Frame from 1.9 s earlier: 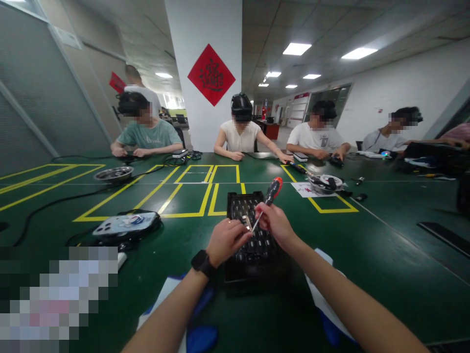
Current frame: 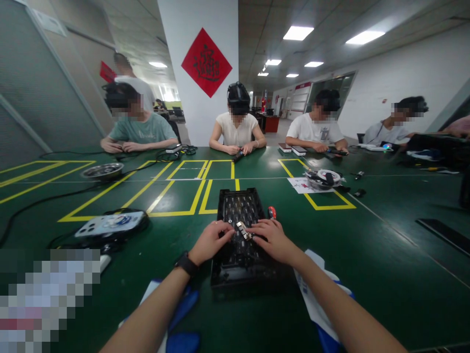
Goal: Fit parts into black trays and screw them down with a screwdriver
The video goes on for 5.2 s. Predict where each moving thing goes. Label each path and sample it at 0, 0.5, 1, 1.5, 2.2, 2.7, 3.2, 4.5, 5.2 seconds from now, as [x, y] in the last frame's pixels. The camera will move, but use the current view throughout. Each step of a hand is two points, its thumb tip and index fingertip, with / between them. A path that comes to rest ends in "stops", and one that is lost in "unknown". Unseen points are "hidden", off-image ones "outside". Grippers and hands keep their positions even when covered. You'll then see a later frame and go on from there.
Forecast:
small metal part: [243, 230] [248, 231] [248, 233] [249, 239] [243, 237] [243, 234] [244, 231] [231, 275] [233, 273]
left hand: [234, 232]/[232, 238] [234, 233]/[238, 224] [243, 245]/[245, 234] [243, 246]/[242, 242] [243, 243]/[244, 238] [241, 238]/[244, 233] [239, 236]/[247, 227] [219, 220]/[217, 228] [219, 220]/[216, 228]
right hand: [254, 238]/[247, 231] [254, 235]/[248, 226] [255, 239]/[248, 226] [252, 245]/[255, 232] [253, 238]/[250, 237] [253, 239]/[249, 237] [253, 238]/[250, 232] [245, 275]/[241, 271] [246, 272]/[243, 271]

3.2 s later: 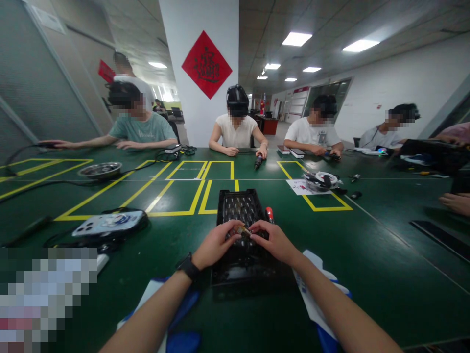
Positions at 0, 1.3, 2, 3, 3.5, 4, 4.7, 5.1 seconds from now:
small metal part: [245, 230] [232, 274] stops
left hand: [239, 235]/[247, 227] [219, 220]/[217, 228] stops
right hand: [253, 237]/[250, 232] [245, 274]/[242, 270] [246, 271]/[243, 270] [245, 270]/[244, 269] [244, 270]/[244, 270] [244, 270]/[245, 269] stops

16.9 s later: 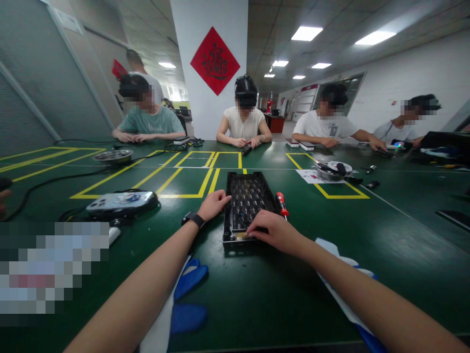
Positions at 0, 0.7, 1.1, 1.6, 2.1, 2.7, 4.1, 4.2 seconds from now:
red and black screwdriver: [283, 209] [283, 209] [283, 209] [283, 209] [283, 209] [283, 209] [307, 184] [294, 187]
left hand: [230, 196]/[223, 203] [239, 200]/[234, 204] [238, 199]/[241, 200] [237, 199]/[241, 202] [238, 199]/[241, 202] [237, 199]/[241, 202] [230, 196]/[234, 197] [231, 195]/[234, 197]
right hand: [252, 235]/[248, 235] [253, 236]/[249, 234] [253, 235]/[248, 234] [253, 235]/[249, 234] [253, 235]/[249, 234] [252, 237]/[248, 236] [315, 179]/[311, 185] [300, 185]/[301, 190]

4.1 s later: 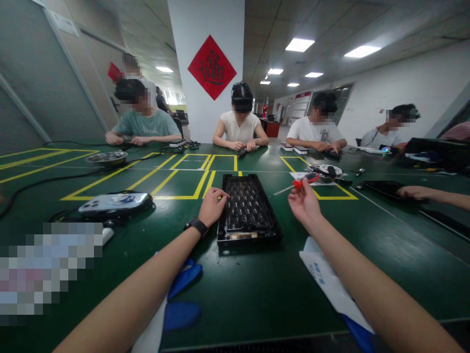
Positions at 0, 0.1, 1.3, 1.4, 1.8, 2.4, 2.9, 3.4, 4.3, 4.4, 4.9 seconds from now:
red and black screwdriver: [297, 184] [285, 187] [265, 197] [265, 196] [264, 197] [266, 197] [276, 193] [278, 192] [275, 193] [273, 195] [277, 192]
left hand: [225, 196]/[229, 198] [225, 196]/[229, 198] [229, 199]/[227, 192] [231, 200]/[229, 191] [230, 199]/[231, 195] [228, 199]/[230, 198] [231, 200]/[233, 199] [236, 202]/[237, 202] [238, 204]/[240, 204] [238, 204]/[240, 204] [241, 209]/[238, 203]
right hand: [304, 180]/[301, 185] [291, 186]/[292, 190] [274, 195]/[272, 196] [275, 194]/[272, 196] [275, 195]/[272, 198] [277, 195]/[275, 198] [277, 193]/[279, 191] [278, 190]/[276, 190] [277, 191]/[273, 193] [274, 194]/[272, 192] [279, 192]/[276, 190]

